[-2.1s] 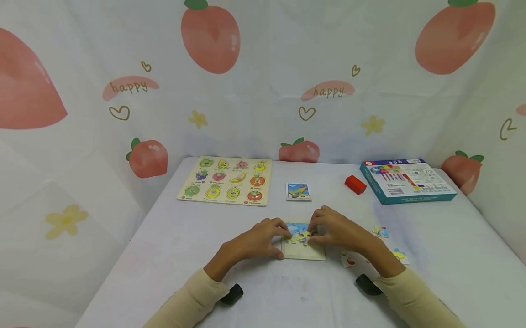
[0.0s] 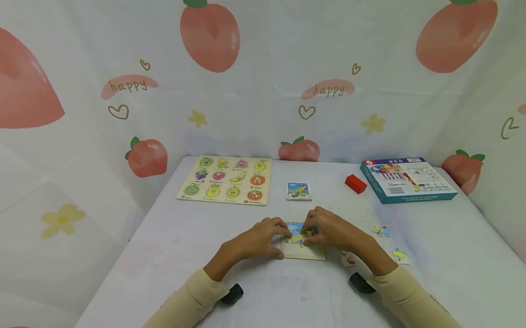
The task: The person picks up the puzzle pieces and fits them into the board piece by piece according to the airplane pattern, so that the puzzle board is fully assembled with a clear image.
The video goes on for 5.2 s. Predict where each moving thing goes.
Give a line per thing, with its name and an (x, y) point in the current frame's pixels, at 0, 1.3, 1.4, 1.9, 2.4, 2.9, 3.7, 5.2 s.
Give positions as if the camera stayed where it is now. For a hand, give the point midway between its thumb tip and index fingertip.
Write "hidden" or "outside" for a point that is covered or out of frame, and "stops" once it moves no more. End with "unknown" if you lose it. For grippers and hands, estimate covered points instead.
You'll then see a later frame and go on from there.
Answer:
blue sky and wing puzzle piece: (381, 231) (381, 231) (381, 231) (381, 231) (383, 231) (383, 231) (367, 233) (313, 238)
right hand: (300, 242) (340, 235) (348, 235) (374, 234) (382, 235) (383, 236) (368, 237) (313, 244)

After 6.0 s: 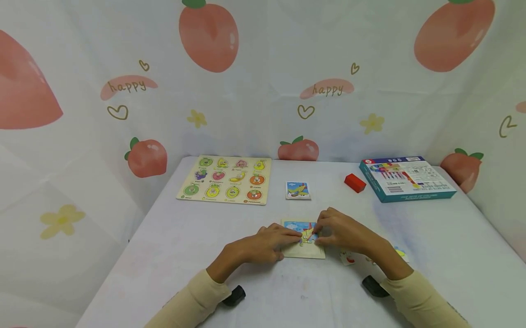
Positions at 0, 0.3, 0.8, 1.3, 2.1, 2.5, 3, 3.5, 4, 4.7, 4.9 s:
left hand: (291, 249) (292, 249) (292, 249) (292, 249) (297, 251) (302, 253) (300, 251) (300, 251) (300, 252) (295, 249) (291, 247)
right hand: (313, 242) (313, 242) (312, 242) (310, 242) (311, 240) (315, 240) (336, 252) (347, 265) stops

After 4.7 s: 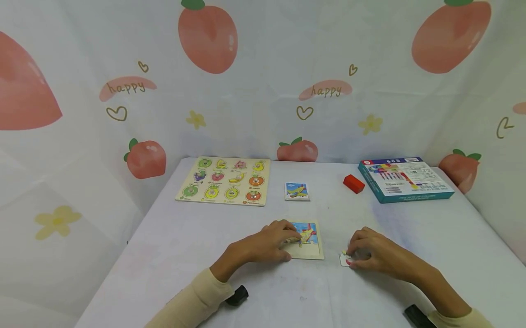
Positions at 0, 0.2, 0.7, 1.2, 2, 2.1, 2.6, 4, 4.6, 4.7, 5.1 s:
white and red corner puzzle piece: (347, 260) (346, 259) (333, 252) (311, 247) (292, 246) (291, 246) (288, 247) (290, 248) stops
left hand: (294, 250) (290, 248) (284, 245) (285, 248) (284, 248) (284, 247) (284, 246) (284, 246) (285, 245) stops
right hand: (346, 267) (345, 267) (334, 258) (313, 252) (293, 252) (292, 252) (289, 252) (290, 250) (293, 249) (298, 247) (322, 248)

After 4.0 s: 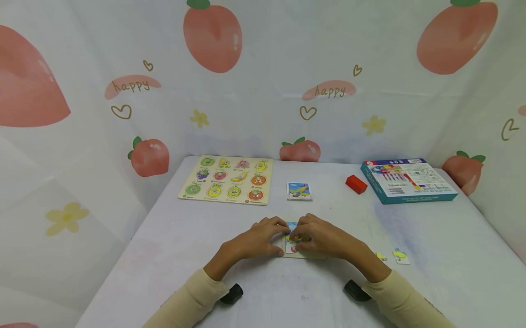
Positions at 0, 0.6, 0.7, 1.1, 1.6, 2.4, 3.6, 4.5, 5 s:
yellow and red edge puzzle piece: (381, 257) (381, 257) hidden hidden hidden (377, 259) (375, 259) (344, 249) (318, 246)
right hand: (292, 249) (295, 248) (300, 247) (323, 248) (355, 255) (377, 265) (379, 265) (347, 255) (322, 251)

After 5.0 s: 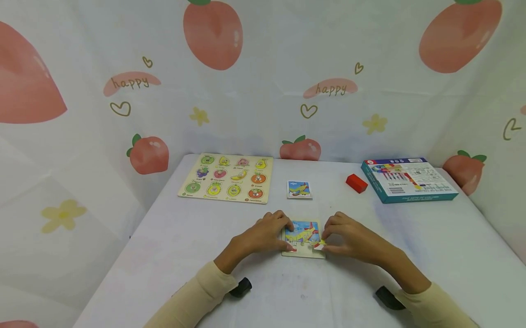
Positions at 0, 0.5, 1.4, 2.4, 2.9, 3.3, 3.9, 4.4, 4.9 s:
yellow and red edge puzzle piece: (318, 245) (307, 245) stops
left hand: (292, 242) (291, 242) (291, 242) (291, 242) (291, 242) (294, 241) (300, 245) stops
right hand: (322, 250) (309, 250) (304, 254) (304, 251) (303, 251) (303, 250) (305, 250) (332, 249) (380, 250)

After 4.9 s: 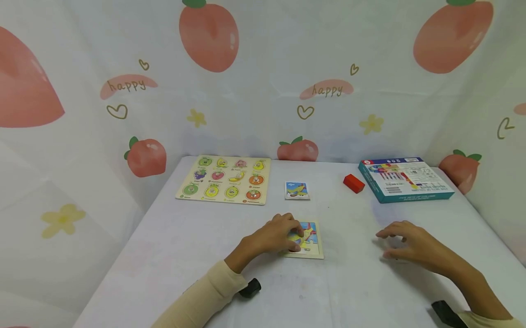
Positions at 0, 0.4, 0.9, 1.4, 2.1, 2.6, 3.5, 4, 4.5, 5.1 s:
yellow wingtip corner puzzle piece: (399, 255) (399, 255) (399, 255) (397, 254) (391, 250) (362, 243) (319, 244) (314, 246) stops
right hand: (378, 250) (398, 255) (401, 256) (400, 257) (394, 256) (364, 251) (320, 250) (317, 253) stops

